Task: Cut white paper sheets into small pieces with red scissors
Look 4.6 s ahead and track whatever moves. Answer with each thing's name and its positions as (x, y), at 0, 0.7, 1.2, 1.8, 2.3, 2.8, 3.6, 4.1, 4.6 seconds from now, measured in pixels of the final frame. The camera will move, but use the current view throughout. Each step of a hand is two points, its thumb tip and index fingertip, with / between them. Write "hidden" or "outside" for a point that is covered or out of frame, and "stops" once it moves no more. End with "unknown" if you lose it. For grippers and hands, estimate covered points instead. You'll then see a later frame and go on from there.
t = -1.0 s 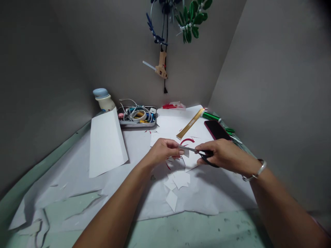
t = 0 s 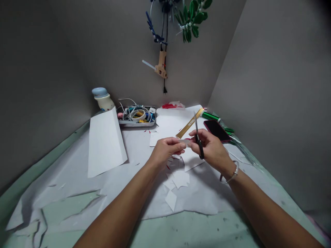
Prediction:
black-handled scissors: (199, 140) (198, 140) (192, 149) (196, 143) (199, 140) stops
small white paper piece: (185, 143) (185, 143) (174, 135) (176, 136) (183, 140) stops
left hand: (187, 145)/(184, 145) (187, 145)/(184, 145) (175, 136)/(172, 138) (178, 139)/(175, 140) (185, 143)/(183, 143) stops
right hand: (189, 145)/(189, 137) (190, 145)/(190, 136) (186, 158)/(189, 155) (186, 148)/(188, 143) (189, 143)/(191, 136) stops

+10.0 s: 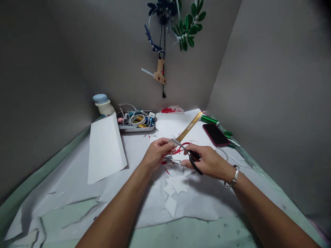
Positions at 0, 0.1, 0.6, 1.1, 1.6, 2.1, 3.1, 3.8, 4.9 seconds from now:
black-handled scissors: (189, 153) (189, 153) (189, 153) (190, 152) (192, 150) (195, 143) stops
small white paper piece: (173, 143) (173, 143) (173, 142) (173, 142) (174, 143) (180, 149) (183, 149) stops
left hand: (174, 145)/(172, 146) (174, 145)/(172, 146) (174, 145)/(172, 145) (174, 145)/(172, 145) (175, 145)/(173, 145) (182, 151)/(180, 151) (185, 151)/(183, 152) stops
right hand: (183, 163)/(186, 158) (183, 163)/(186, 158) (184, 163)/(184, 155) (185, 160)/(186, 154) (187, 157)/(188, 154) (187, 150)/(187, 144) stops

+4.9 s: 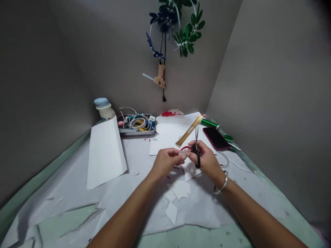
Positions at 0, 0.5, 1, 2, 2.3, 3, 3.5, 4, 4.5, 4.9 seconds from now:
black-handled scissors: (197, 148) (197, 148) (205, 156) (201, 163) stops
left hand: (188, 156)/(185, 156) (188, 156)/(186, 156) (182, 158)/(180, 158) (184, 162)/(182, 161) stops
right hand: (187, 153)/(189, 146) (187, 153)/(190, 147) (205, 169)/(199, 157) (203, 175)/(197, 167) (201, 174)/(195, 165) (200, 174)/(196, 164) (200, 175)/(196, 164) (201, 171)/(195, 164) (202, 171)/(196, 166) (201, 171)/(198, 166)

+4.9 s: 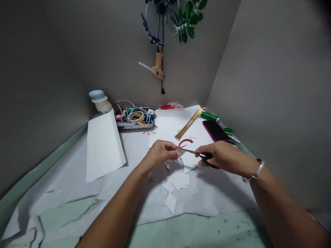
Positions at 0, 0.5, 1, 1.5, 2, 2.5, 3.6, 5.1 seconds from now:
black-handled scissors: (199, 154) (190, 149) (196, 140) (196, 139) (194, 141) (194, 140) (194, 141) (192, 145)
small white paper piece: (180, 151) (182, 156) (182, 145) (182, 144) (181, 146) stops
left hand: (183, 155)/(181, 155) (184, 160)/(182, 160) (187, 151)/(185, 146) (187, 148)/(185, 146) (186, 151)/(183, 148) (186, 152)/(182, 149) (184, 151)/(181, 148) (182, 145)/(180, 146)
right hand: (200, 163)/(197, 158) (187, 157)/(184, 149) (187, 146)/(190, 141) (187, 145)/(189, 140) (186, 147)/(188, 141) (186, 146)/(188, 142) (185, 149)/(186, 143) (183, 149)/(185, 144)

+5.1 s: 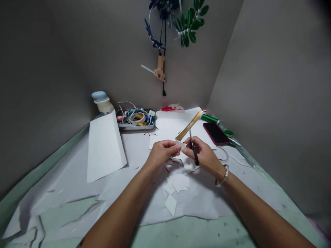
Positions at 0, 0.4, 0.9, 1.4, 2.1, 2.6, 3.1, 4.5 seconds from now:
black-handled scissors: (193, 147) (190, 152) (188, 154) (188, 154) (188, 155) (194, 145) (190, 151) (203, 139)
small white paper piece: (180, 146) (180, 148) (179, 152) (179, 153) (179, 153) (180, 155) (182, 159) (180, 184)
left hand: (183, 147)/(181, 148) (181, 149)/(179, 151) (180, 153)/(179, 152) (180, 154)/(180, 153) (180, 154)/(178, 154) (181, 156)/(179, 155) (185, 164)/(183, 157) (182, 159)/(175, 152)
right hand: (184, 151)/(186, 146) (186, 162)/(186, 156) (185, 166)/(186, 156) (185, 165)/(186, 156) (185, 163)/(187, 159) (185, 153)/(185, 146) (184, 161)/(184, 154) (196, 144)/(197, 139)

